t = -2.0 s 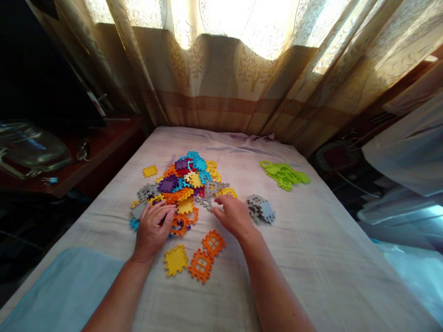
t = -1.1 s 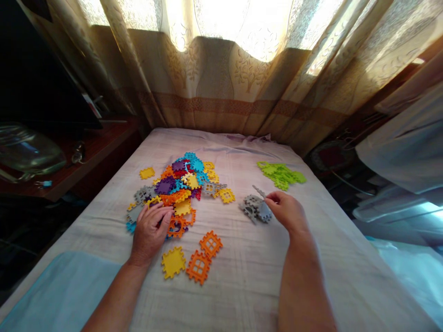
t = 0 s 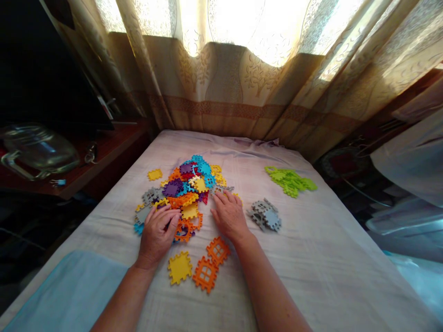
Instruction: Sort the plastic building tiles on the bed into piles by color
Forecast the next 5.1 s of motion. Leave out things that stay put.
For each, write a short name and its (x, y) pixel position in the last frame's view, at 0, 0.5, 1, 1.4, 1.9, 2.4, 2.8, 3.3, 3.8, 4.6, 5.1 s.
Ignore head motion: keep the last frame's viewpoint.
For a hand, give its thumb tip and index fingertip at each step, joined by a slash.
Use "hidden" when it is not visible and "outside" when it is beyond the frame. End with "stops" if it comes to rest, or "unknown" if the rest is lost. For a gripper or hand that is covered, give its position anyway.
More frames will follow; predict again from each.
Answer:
gray lattice tile: (216, 191) (218, 190) (219, 192) (242, 190) (256, 200) hidden hidden hidden hidden hidden hidden
gray triangle tile: (228, 189) (228, 189) (228, 189) (228, 189) (228, 189) (228, 189) (221, 194) (223, 194) (219, 198) hidden hidden
solid gray square tile: (143, 215) (143, 215) (143, 215) (143, 215) (143, 215) (143, 215) (143, 215) (143, 215) (143, 215) (143, 215) (160, 220)
left hand: (176, 217)/(180, 216) (177, 217)/(180, 216) (176, 217)/(180, 216) (176, 217)/(180, 216) (177, 217)/(179, 216) (177, 217)/(180, 217) (176, 217)/(180, 217) (176, 217)/(180, 217) (177, 217)/(180, 217) (176, 221)/(181, 219) (162, 228)/(159, 215)
right hand: (212, 209)/(211, 199) (213, 208)/(212, 196) (212, 209)/(213, 201) (246, 193)/(242, 185) (258, 196)/(256, 193) (226, 199)/(226, 194) (223, 204)/(224, 203) (224, 203)/(219, 200) (220, 204)/(222, 202) (270, 212)/(267, 208) (228, 246)/(221, 244)

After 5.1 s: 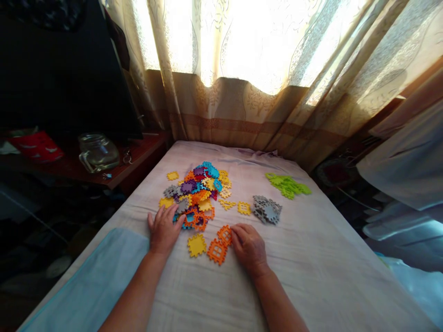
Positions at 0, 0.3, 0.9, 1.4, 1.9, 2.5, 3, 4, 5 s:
solid gray square tile: (183, 206) (190, 207) (273, 207) (279, 212) (275, 212) stops
yellow window tile: (244, 208) (244, 208) (244, 208) (244, 208) (244, 208) (244, 208) (244, 208) (245, 208) (235, 206)
left hand: (181, 216)/(178, 206) (189, 216)/(187, 208) (206, 225)/(207, 215) (197, 210)/(191, 198) (201, 196)/(192, 185) (193, 193)/(191, 185) (193, 186)/(192, 186) (248, 214)/(248, 213) (175, 193)/(169, 187)
right hand: (235, 231)/(229, 230) (235, 230)/(229, 221) (272, 214)/(271, 210) (281, 213)/(287, 211) (282, 213)/(283, 211) (283, 213)/(280, 210) stops

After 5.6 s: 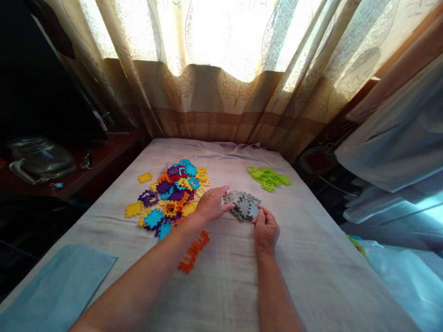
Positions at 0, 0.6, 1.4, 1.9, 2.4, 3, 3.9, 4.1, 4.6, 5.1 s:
pile of gray tiles: (245, 207) (245, 207) (245, 207) (245, 207) (245, 207) (242, 201) (233, 183) (229, 177) (227, 161) (229, 164)
left hand: (231, 205)/(228, 188) (196, 201)/(194, 191) (163, 176)/(159, 171) (187, 196)/(188, 185) (174, 212)/(174, 198) (184, 235)/(190, 219) (185, 232)/(190, 217) (184, 232)/(190, 216) (183, 233)/(190, 217) (183, 225)/(186, 212)
right hand: (261, 209)/(256, 207) (260, 209)/(255, 207) (259, 208)/(255, 207) (257, 208)/(255, 208) (258, 210)/(255, 208) (230, 211)/(231, 196) (225, 193)/(231, 176) (223, 185)/(228, 171) (221, 164)/(229, 155) (215, 181)/(220, 171)

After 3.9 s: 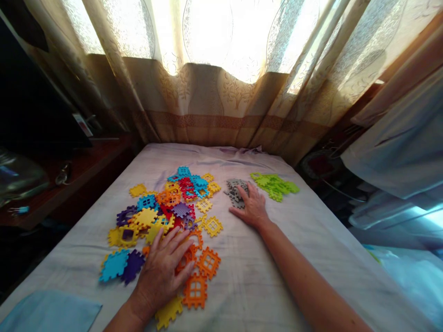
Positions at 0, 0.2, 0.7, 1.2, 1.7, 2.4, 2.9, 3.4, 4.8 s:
pile of gray tiles: (238, 193) (233, 186) (230, 168) (232, 172) stops
orange window tile: (208, 263) (208, 263) (208, 263) (208, 263) (210, 262) (226, 249) (249, 244) (248, 255) (253, 260)
orange window tile: (195, 291) (195, 291) (195, 291) (195, 291) (195, 291) (195, 291) (195, 291) (195, 291) (257, 244)
solid yellow square tile: (170, 312) (170, 312) (170, 312) (170, 312) (169, 300) (169, 287) stops
left hand: (188, 260)/(194, 240) (188, 260)/(195, 239) (186, 261)/(194, 240) (186, 252)/(189, 234) (192, 299)/(199, 272) (178, 277)/(184, 269) (170, 272)/(177, 258) (156, 265)/(159, 246) (161, 264)/(162, 246)
right hand: (230, 205)/(236, 186) (227, 196)/(232, 179) (222, 171)/(231, 161) (219, 192)/(224, 180) (218, 262)/(208, 251) (233, 258)/(230, 257) (262, 242)/(259, 242) (251, 251)/(245, 245) (267, 240)/(259, 236)

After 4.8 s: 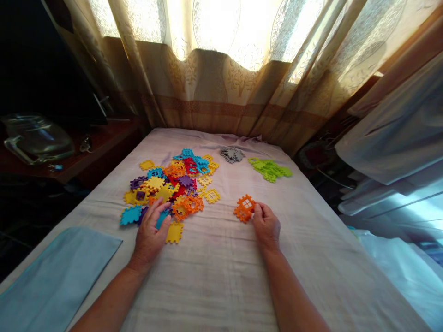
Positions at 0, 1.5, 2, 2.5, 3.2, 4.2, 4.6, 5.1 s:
orange cutout tile: (195, 204) (206, 198) (239, 200) (238, 200) (238, 200) hidden hidden hidden
orange lattice tile: (182, 207) (182, 207) (182, 207) (182, 207) (191, 206) hidden hidden hidden
orange open-frame tile: hidden (195, 205) (195, 205) (195, 205) (195, 205) (195, 205) (197, 208) (212, 208)
right hand: (256, 205)/(250, 205) (216, 200)/(212, 199) (249, 196)/(246, 197) (215, 204)/(211, 201) (199, 212)/(195, 210) (219, 203)/(214, 199) (200, 218)/(200, 214) (216, 202)/(214, 204)

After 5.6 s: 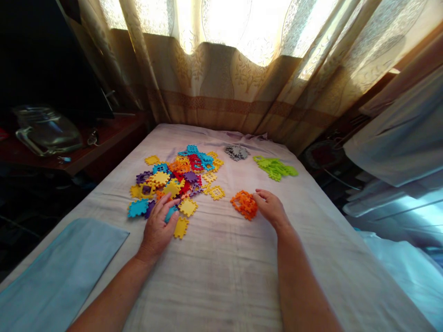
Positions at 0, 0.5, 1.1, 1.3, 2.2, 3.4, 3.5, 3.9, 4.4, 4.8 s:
small orange triangle tile: hidden hidden hidden hidden (188, 195) (221, 193) (239, 193) (249, 201) hidden hidden
orange square tile: hidden hidden hidden (160, 201) (160, 201) (160, 201) (160, 201) (160, 201) (167, 204) (181, 208)
solid yellow square tile: (188, 207) (188, 207) (188, 207) (182, 207) hidden (207, 216) stops
solid blue square tile: (170, 214) (170, 214) (170, 214) (170, 214) (170, 214) (170, 214) (170, 214) (170, 214) (171, 219) (179, 229)
left hand: (175, 212)/(178, 201) (176, 212)/(179, 201) (174, 211)/(172, 200) (157, 205)/(157, 195) (159, 206)/(159, 196) (160, 206)/(161, 196) (160, 206)/(161, 196) (160, 206)/(162, 197) (167, 207)/(166, 197) (171, 210)/(177, 199)
right hand: (254, 195)/(249, 198) (257, 193)/(252, 192) (187, 219)/(186, 202) (180, 221)/(179, 206) (195, 202)/(194, 193) (227, 185)/(225, 189) (243, 185)/(241, 189) (259, 190)/(257, 193) (212, 193)/(210, 194) (184, 215)/(186, 209)

